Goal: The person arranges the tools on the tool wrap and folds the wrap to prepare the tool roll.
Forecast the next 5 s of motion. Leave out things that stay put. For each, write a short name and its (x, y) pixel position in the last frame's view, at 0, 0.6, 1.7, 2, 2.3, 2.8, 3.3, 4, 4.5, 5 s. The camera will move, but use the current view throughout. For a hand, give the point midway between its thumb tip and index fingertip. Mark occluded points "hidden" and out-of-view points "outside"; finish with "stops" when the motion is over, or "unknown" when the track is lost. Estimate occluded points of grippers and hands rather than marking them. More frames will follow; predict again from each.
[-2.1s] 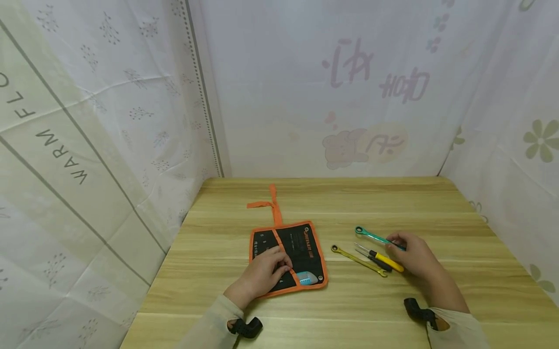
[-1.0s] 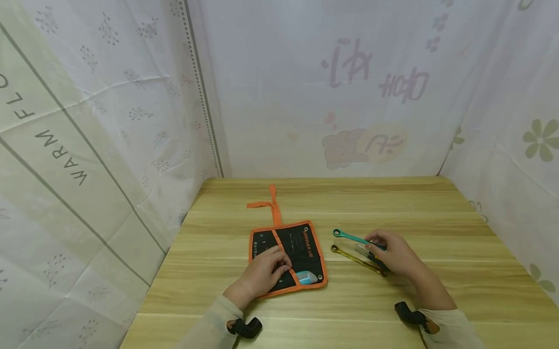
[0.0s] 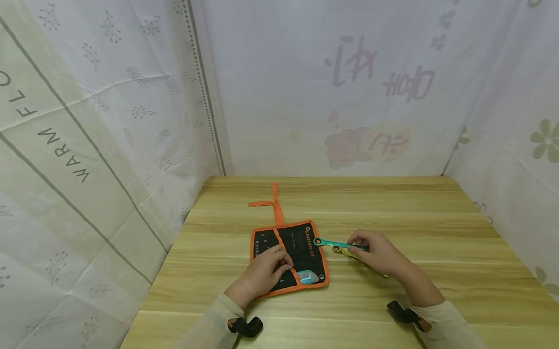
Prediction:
teal ratchet wrench: (341, 245) (327, 252) (317, 260) (314, 262) (312, 263) (319, 264) (318, 263) (314, 264) (310, 264) (308, 262)
right hand: (341, 249) (328, 255) (317, 263) (313, 265) (312, 266) (325, 264) (331, 265) (325, 266) (320, 268) (318, 265)

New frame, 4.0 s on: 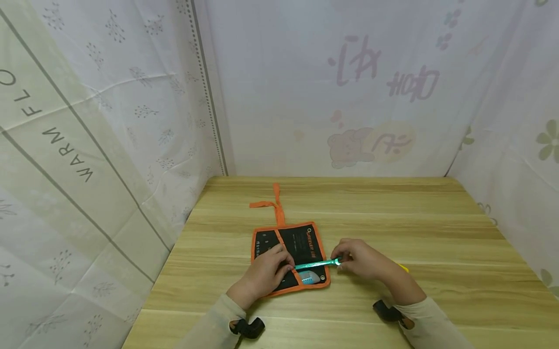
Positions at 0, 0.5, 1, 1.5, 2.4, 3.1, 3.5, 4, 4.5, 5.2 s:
teal ratchet wrench: (316, 265) (312, 265) (311, 263) (309, 264) (305, 266) stops
right hand: (328, 267) (322, 268) (320, 266) (317, 265) (310, 268) stops

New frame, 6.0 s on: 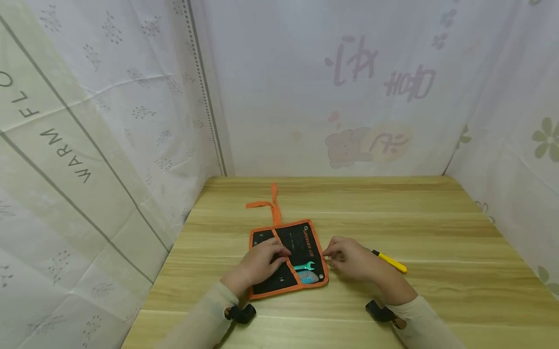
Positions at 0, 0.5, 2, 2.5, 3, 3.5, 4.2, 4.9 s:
yellow-handled screwdriver: (388, 260) hidden (384, 258) (385, 257) (384, 257) (385, 251) (371, 243) (356, 240)
right hand: (320, 261) (341, 249) (386, 263) (388, 266) (389, 265) (388, 259) (377, 251) (360, 249)

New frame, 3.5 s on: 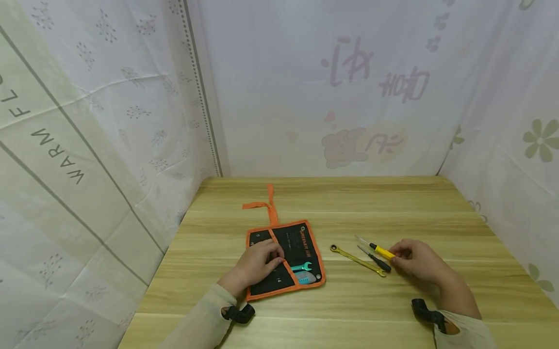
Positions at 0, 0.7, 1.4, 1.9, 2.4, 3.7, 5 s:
yellow-handled screwdriver: (381, 250) (368, 243) (353, 240) (340, 240) (331, 242) (314, 252) (304, 253)
right hand: (384, 259) (373, 251) (356, 248) (344, 247) (334, 247) (318, 254) (306, 253)

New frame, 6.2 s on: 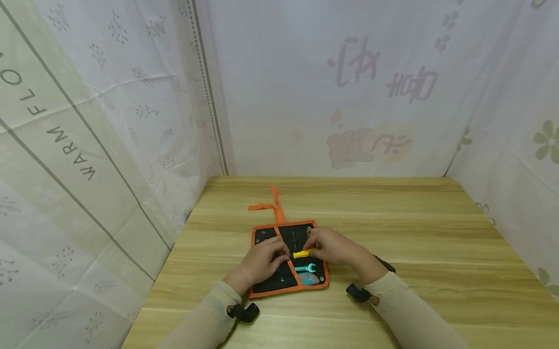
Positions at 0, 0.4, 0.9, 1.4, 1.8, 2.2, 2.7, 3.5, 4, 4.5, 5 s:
right hand: (300, 255) (298, 255) (294, 256) (292, 256) (291, 257) (292, 257) (298, 254) (321, 248) (333, 246) (345, 245) (355, 246)

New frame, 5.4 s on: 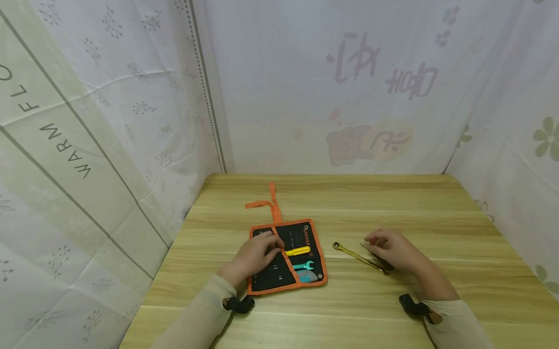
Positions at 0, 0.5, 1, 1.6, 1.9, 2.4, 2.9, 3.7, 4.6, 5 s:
black screwdriver: (379, 259) (379, 259) (378, 257) (376, 257) (377, 257) (378, 258) (380, 256) (376, 251) (361, 242) (356, 240)
right hand: (361, 246) (370, 253) (375, 259) (377, 262) (378, 262) (379, 261) (380, 261) (375, 255) (360, 247) (356, 245)

